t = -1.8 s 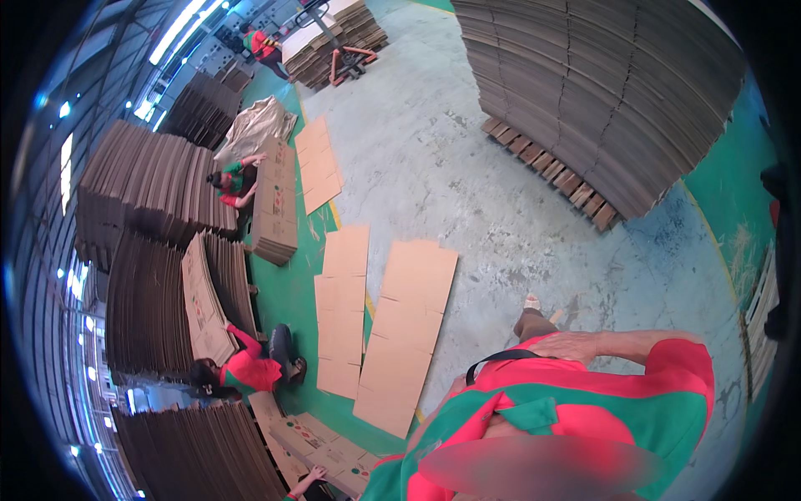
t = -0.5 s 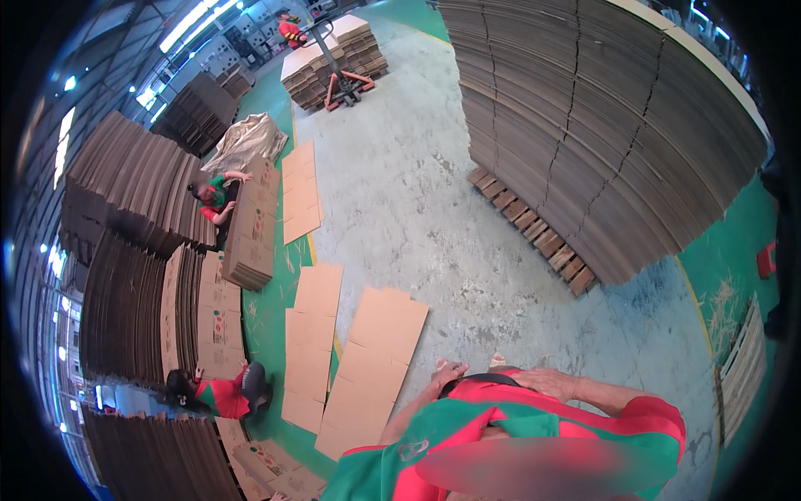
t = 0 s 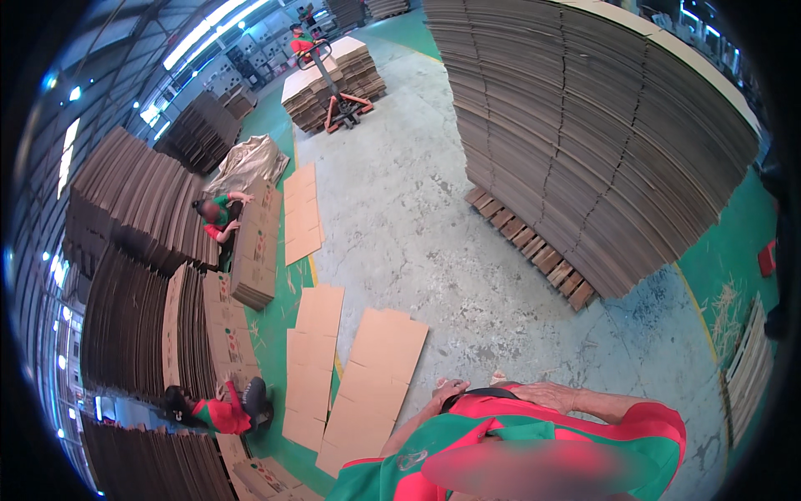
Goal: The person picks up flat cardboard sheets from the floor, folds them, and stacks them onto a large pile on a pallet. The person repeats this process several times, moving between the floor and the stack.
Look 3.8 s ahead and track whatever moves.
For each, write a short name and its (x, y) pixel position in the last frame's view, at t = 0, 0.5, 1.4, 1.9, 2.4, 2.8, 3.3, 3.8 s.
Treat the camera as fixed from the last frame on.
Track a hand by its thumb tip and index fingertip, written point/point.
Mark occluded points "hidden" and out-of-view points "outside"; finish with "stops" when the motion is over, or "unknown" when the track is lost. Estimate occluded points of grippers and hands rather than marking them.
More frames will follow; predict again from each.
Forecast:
right hand: (532, 421)/(513, 394) (533, 420)/(515, 392) (531, 417)/(513, 389) (532, 413)/(514, 386) (540, 409)/(522, 383) (545, 405)/(528, 383) stops

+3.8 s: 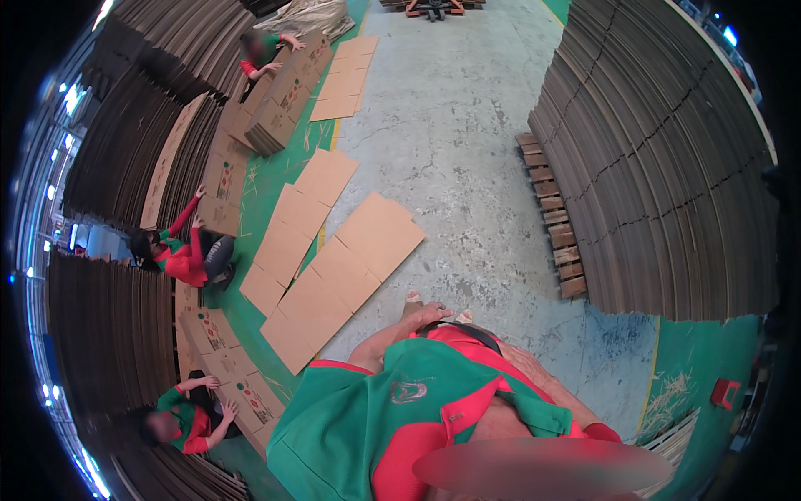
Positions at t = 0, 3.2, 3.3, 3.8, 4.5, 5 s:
left hand: (453, 313)/(444, 306) (455, 310)/(445, 307) (454, 311)/(444, 308) (455, 311)/(444, 305) (454, 309)/(442, 303) (434, 294)/(426, 294)

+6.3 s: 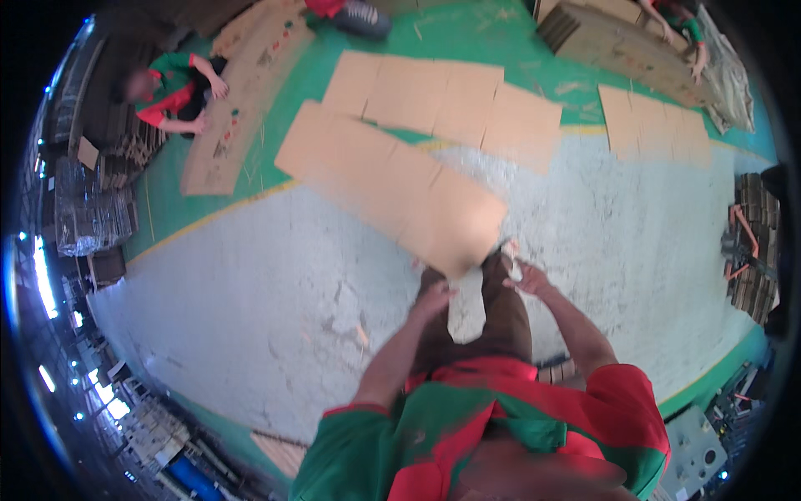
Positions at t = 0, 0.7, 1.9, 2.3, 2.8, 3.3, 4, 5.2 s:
bundle of flat brown cardboard sheets: (390, 185) (390, 185) (390, 185) (390, 185) (401, 200) (399, 203) (391, 219) (402, 217)
left hand: (458, 288)/(454, 284) (449, 295)/(445, 297) (455, 291)/(444, 289) (451, 275)/(436, 278) (441, 264)/(440, 271) (437, 255)/(436, 259) (428, 290)/(417, 299) (390, 144)/(348, 149)
right hand: (503, 284)/(517, 260) (449, 275)/(463, 245) (480, 259)/(491, 241) (489, 225)/(501, 207) (482, 210)/(494, 190) (484, 203)/(496, 191) (485, 238)/(504, 229) (480, 304)/(469, 311)

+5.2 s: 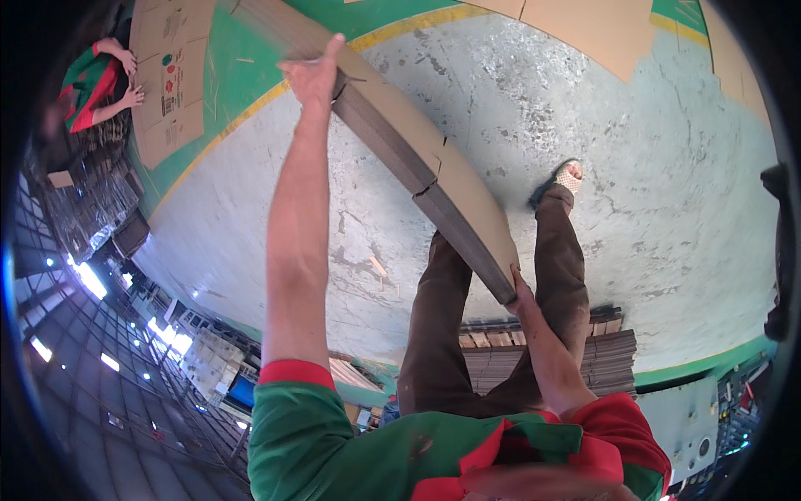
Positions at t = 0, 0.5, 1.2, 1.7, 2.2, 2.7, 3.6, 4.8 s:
bundle of flat brown cardboard sheets: (394, 144) (361, 131) (471, 260) outside outside outside outside outside
left hand: (339, 43)/(279, 68) (294, 71)/(279, 77) (340, 207)/(348, 191) (391, 210)/(429, 185) outside unknown
right hand: (513, 263)/(498, 267) (506, 263)/(490, 270) (673, 426)/(681, 389) outside outside outside outside outside

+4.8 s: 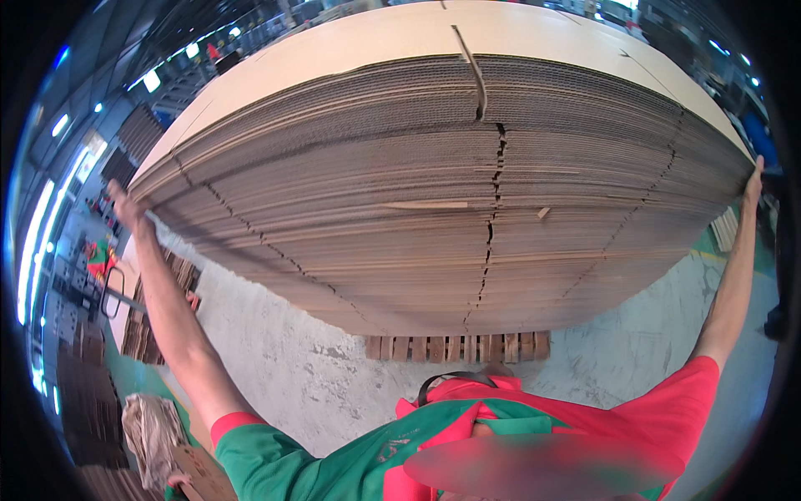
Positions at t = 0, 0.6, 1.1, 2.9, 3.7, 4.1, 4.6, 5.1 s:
bundle of flat brown cardboard sheets: (432, 65) (455, 64) (458, 70) (465, 43) stops
left hand: (116, 181)/(126, 183) (123, 200)/(137, 185) (117, 204)/(133, 186) (176, 188)/(150, 185) (255, 239)/(223, 242) (420, 375)/(404, 369) outside outside/(495, 495)
right hand: (760, 155)/(754, 160) (766, 164)/(754, 168) (771, 172)/(760, 163) (733, 208)/(737, 196) (620, 288)/(636, 288) (506, 381)/(506, 374) (532, 398)/(534, 393) (444, 421)/(447, 415)

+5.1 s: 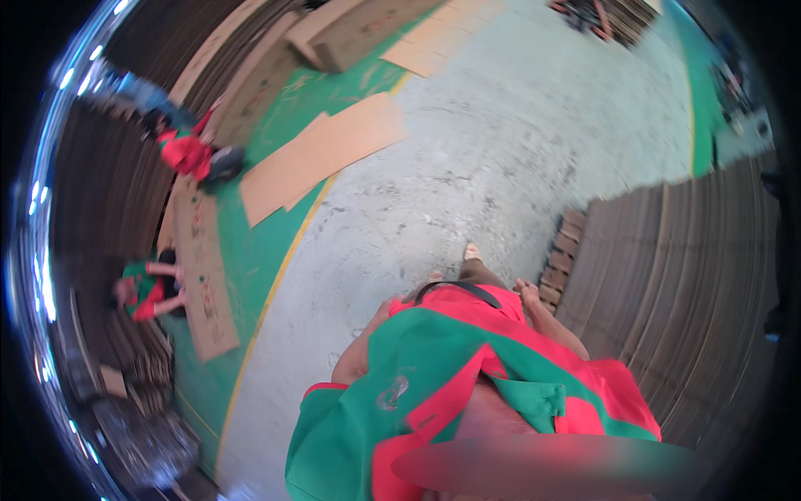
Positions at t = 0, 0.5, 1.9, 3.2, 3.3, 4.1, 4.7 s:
left hand: (405, 298)/(405, 299) (446, 288)/(447, 285) (389, 311)/(386, 312) (417, 433)/(421, 431) (422, 434)/(428, 432) outside unknown
right hand: (517, 278)/(517, 281) (499, 224)/(500, 227) (467, 283)/(473, 285) (378, 370)/(375, 363) (374, 373)/(373, 365) (360, 438)/(360, 433) (396, 475)/(396, 472)

